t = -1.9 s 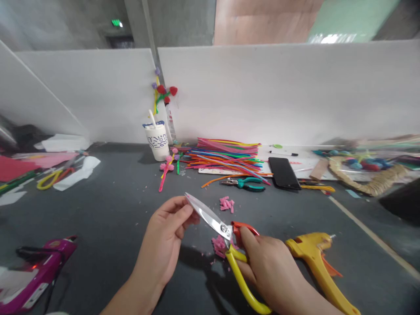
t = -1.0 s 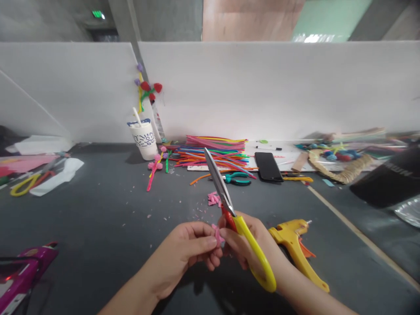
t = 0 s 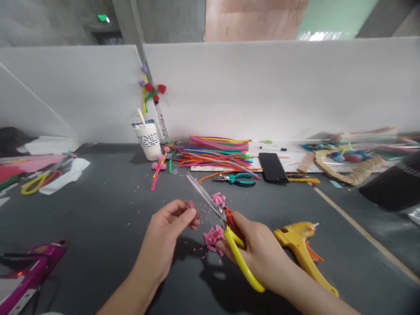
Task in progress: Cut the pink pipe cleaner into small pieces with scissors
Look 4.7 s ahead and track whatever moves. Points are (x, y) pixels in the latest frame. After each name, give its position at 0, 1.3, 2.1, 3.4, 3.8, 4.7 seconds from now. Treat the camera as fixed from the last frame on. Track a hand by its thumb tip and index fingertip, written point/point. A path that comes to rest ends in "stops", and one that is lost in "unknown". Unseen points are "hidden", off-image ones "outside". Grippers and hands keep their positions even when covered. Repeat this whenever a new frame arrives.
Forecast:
scissors with yellow and red handles: (226, 227) (217, 231) (241, 215) (233, 219) (219, 228) (218, 231)
short pink pipe cleaner piece: (191, 205) (176, 197) (220, 235) (220, 233) (182, 201) (177, 200)
left hand: (196, 210)/(197, 213) (180, 202)/(184, 199) (225, 239)/(225, 246) (221, 239)/(222, 247) (186, 206)/(187, 206) (181, 205)/(184, 205)
right hand: (219, 240)/(231, 238) (217, 244)/(224, 234) (223, 230)/(225, 235) (226, 233)/(231, 239) (216, 242)/(226, 237) (214, 244)/(223, 233)

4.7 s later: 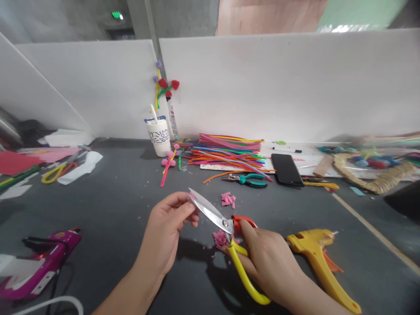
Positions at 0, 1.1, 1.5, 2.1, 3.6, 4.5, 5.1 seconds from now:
scissors with yellow and red handles: (230, 231) (229, 231) (244, 228) (252, 224) (230, 231) (229, 230) (256, 217)
short pink pipe cleaner piece: (192, 197) (190, 195) (206, 205) (235, 232) (191, 195) (190, 194) (234, 235)
left hand: (196, 203)/(198, 203) (196, 201)/(197, 202) (210, 210)/(210, 213) (246, 250)/(244, 249) (197, 202)/(198, 200) (197, 200)/(199, 198) (237, 237)/(238, 245)
right hand: (226, 245)/(235, 234) (227, 244)/(241, 242) (234, 232)/(243, 244) (238, 237)/(243, 243) (233, 245)/(236, 235) (231, 246)/(240, 242) (240, 229)/(238, 232)

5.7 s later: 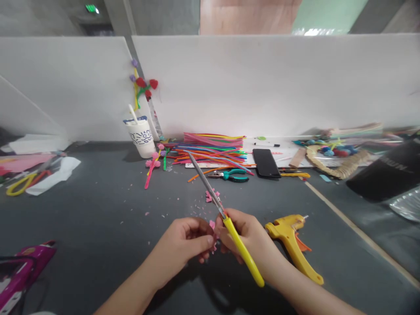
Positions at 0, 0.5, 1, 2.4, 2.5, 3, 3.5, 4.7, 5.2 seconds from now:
scissors with yellow and red handles: (224, 216) (211, 222) (211, 226) (232, 209) (232, 206) (220, 220) (231, 182) (235, 187) (221, 213)
short pink pipe cleaner piece: (213, 227) (176, 196) (173, 193) (210, 226) (213, 230) (213, 228) (224, 194) (226, 199) (226, 199)
left hand: (218, 240)/(218, 240) (176, 200)/(178, 201) (171, 198)/(175, 203) (206, 222)/(207, 228) (216, 232)/(215, 240) (218, 237)/(217, 242) (196, 214)/(195, 226) (201, 218)/(203, 223) (215, 232)/(216, 233)
right hand: (216, 233)/(219, 236) (207, 239)/(218, 234) (207, 244)/(217, 231) (216, 221)/(217, 225) (214, 223)/(216, 229) (220, 234)/(225, 240) (225, 196)/(223, 198) (237, 201)/(235, 200) (213, 230)/(218, 232)

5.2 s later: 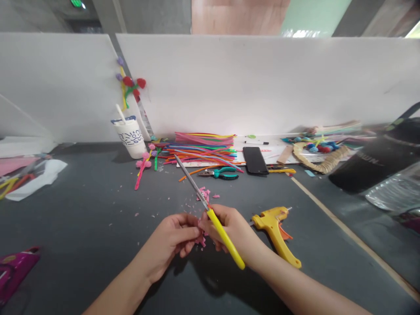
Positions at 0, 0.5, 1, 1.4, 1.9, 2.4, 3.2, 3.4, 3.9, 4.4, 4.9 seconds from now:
scissors with yellow and red handles: (208, 210) (208, 208) (221, 198) (211, 205) (212, 206) (201, 219) (199, 224) (202, 221) (203, 217) (214, 203) (201, 218)
short pink pipe cleaner piece: (199, 229) (202, 227) (207, 218) (197, 225) (190, 215) (155, 193) (153, 194) (151, 194) (142, 188) (161, 195) (159, 195)
left hand: (202, 229)/(203, 230) (204, 228)/(205, 238) (185, 226)/(182, 233) (195, 228)/(197, 230) (194, 220)/(193, 223) (157, 198)/(159, 195) (156, 199)/(160, 201) (154, 198)/(157, 199) (147, 191)/(149, 193) (165, 199)/(168, 203) (164, 198)/(165, 198)
right hand: (200, 228)/(205, 229) (202, 230)/(206, 231) (209, 212)/(215, 214) (206, 223)/(211, 224) (203, 222)/(209, 223) (198, 231)/(208, 222) (197, 235)/(208, 225) (198, 233)/(210, 225) (198, 229)/(211, 224) (207, 211)/(217, 220) (199, 226)/(209, 226)

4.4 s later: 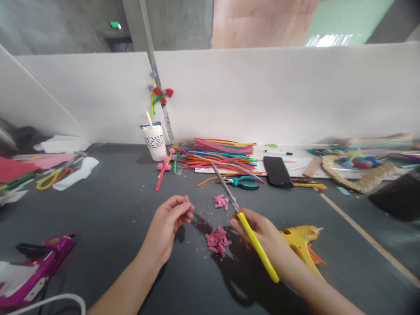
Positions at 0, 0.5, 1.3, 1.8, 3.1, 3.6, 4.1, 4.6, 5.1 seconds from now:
scissors with yellow and red handles: (238, 212) (224, 226) (222, 233) (222, 234) (220, 234) (220, 234) (231, 231) (237, 213) (234, 220)
short pink pipe cleaner piece: (186, 199) (185, 198) (183, 198) (183, 198) (182, 198) (181, 198) (201, 209) (223, 233) (213, 222)
left hand: (190, 202)/(192, 206) (189, 201)/(190, 202) (184, 203)/(189, 202) (185, 203)/(190, 204) (185, 204)/(191, 200) (185, 203)/(190, 201) (204, 213)/(207, 218) (229, 240)/(232, 252) (218, 226)/(219, 230)
right hand: (231, 220)/(241, 231) (222, 234)/(232, 235) (222, 245)/(230, 233) (221, 246)/(230, 235) (224, 248)/(230, 240) (222, 248)/(231, 243) (222, 237)/(231, 246) (225, 231)/(230, 242) (223, 234)/(232, 241)

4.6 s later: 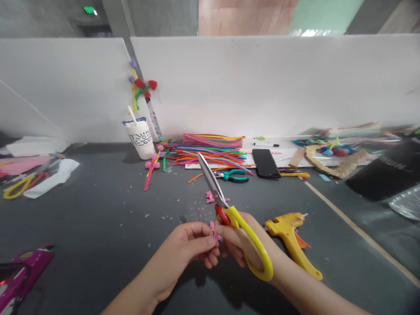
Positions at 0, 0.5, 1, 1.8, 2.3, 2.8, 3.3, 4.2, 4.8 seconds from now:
scissors with yellow and red handles: (227, 208) (224, 216) (213, 226) (211, 228) (210, 229) (210, 229) (228, 216) (215, 227) (211, 229)
short pink pipe cleaner piece: (213, 229) (203, 219) (169, 194) (170, 196) (169, 195) (167, 196) (203, 219) (176, 200) (167, 197)
left hand: (219, 237)/(223, 248) (208, 223)/(209, 227) (174, 199)/(177, 199) (173, 201)/(178, 200) (173, 201)/(177, 201) (171, 202)/(175, 203) (206, 223)/(210, 232) (182, 208)/(180, 209) (170, 204)/(171, 200)
right hand: (215, 227)/(221, 237) (213, 231)/(223, 237) (208, 242)/(219, 232) (210, 242)/(218, 232) (210, 241)/(218, 232) (212, 242)/(221, 238) (215, 226)/(217, 232) (209, 248)/(221, 243) (211, 243)/(218, 230)

